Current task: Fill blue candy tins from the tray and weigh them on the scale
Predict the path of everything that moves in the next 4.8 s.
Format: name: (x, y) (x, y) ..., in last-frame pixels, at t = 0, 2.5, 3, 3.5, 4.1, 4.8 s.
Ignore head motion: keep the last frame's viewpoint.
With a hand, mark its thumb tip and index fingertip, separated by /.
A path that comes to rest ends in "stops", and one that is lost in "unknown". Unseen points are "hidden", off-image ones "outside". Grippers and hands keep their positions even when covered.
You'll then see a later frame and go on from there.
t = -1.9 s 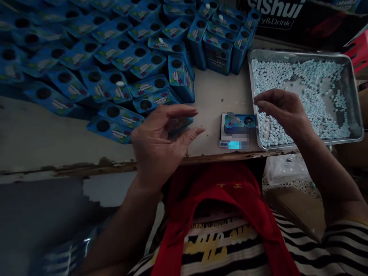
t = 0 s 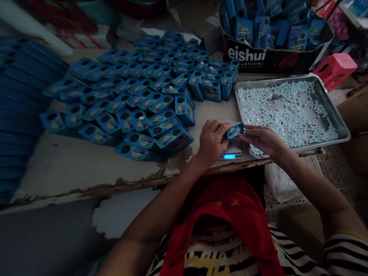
blue candy tin: (174, 139) (174, 139) (174, 139) (176, 136) (232, 133) (219, 133)
left hand: (226, 134)/(233, 125) outside (78, 104)/(92, 90) (179, 140)/(181, 137) (230, 140)/(234, 135) (186, 142)/(190, 133)

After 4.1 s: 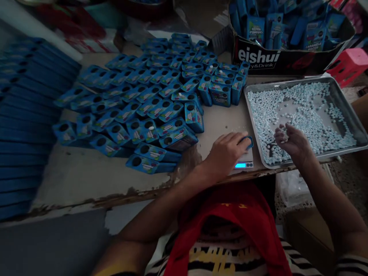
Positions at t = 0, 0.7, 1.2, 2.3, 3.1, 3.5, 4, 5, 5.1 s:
blue candy tin: (246, 143) (235, 146) (235, 146) (281, 128) (245, 132) (242, 145) (242, 145) (250, 131) (256, 120)
left hand: (243, 149)/(248, 144) (201, 155)/(205, 147) (217, 151)/(209, 137) (277, 124)/(288, 125) (248, 141)/(235, 127) (232, 157)/(219, 139) (205, 169)/(187, 148) (249, 137)/(260, 134) (257, 136)/(268, 135)
right hand: (280, 123)/(284, 127) (270, 96)/(272, 113) (277, 98)/(279, 110) (279, 121)/(274, 120) (274, 126)/(275, 123) (276, 127)/(281, 131) (276, 121)/(277, 121) (274, 121)/(271, 124) unknown

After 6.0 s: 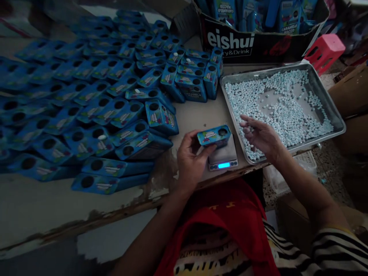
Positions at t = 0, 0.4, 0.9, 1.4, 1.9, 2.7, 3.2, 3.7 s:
blue candy tin: (214, 136) (217, 143) (217, 143) (217, 143) (223, 140) (221, 133) (219, 143) (219, 143)
left hand: (217, 144)/(203, 133) (195, 161)/(175, 141) (172, 167)/(163, 157) (193, 161)/(187, 150) (223, 144)/(217, 135) (222, 142)/(212, 130) (204, 154)/(189, 136) (178, 156)/(163, 144)
right hand: (245, 119)/(242, 117) (271, 115)/(270, 109) (260, 129)/(259, 126) (261, 123)/(264, 124) (244, 129)/(245, 125) (248, 124)/(248, 118) (248, 118)/(249, 115) (251, 128)/(254, 122)

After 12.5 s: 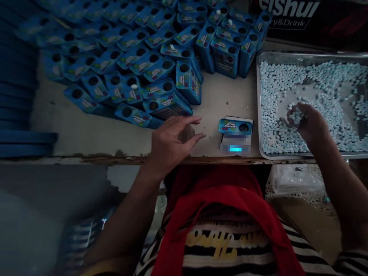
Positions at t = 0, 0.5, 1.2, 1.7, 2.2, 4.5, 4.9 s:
blue candy tin: (235, 127) (235, 127) (266, 115) (256, 114) (224, 112) (19, 124) (19, 124)
left hand: (206, 135)/(202, 120) (234, 138)/(222, 112) (258, 113)/(269, 107) (252, 120)/(254, 109) (223, 122)/(210, 103) (149, 136)/(140, 127) (221, 141)/(207, 116)

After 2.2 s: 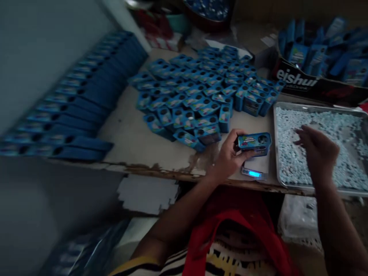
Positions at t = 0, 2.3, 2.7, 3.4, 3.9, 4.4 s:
blue candy tin: (254, 143) (128, 140) stops
blue candy tin: (188, 140) (188, 140) (188, 140) (302, 132) (292, 138) (251, 152)
left hand: (257, 151)/(246, 136) (192, 155)/(190, 148) (245, 165)/(238, 143) (310, 142)/(308, 146) (300, 136)/(304, 137) (261, 161)/(248, 146)
right hand: (297, 136)/(295, 130) (286, 157)/(289, 157) (306, 146)/(305, 148) (308, 135)/(296, 140) (297, 138)/(295, 140) (292, 139)/(295, 140)

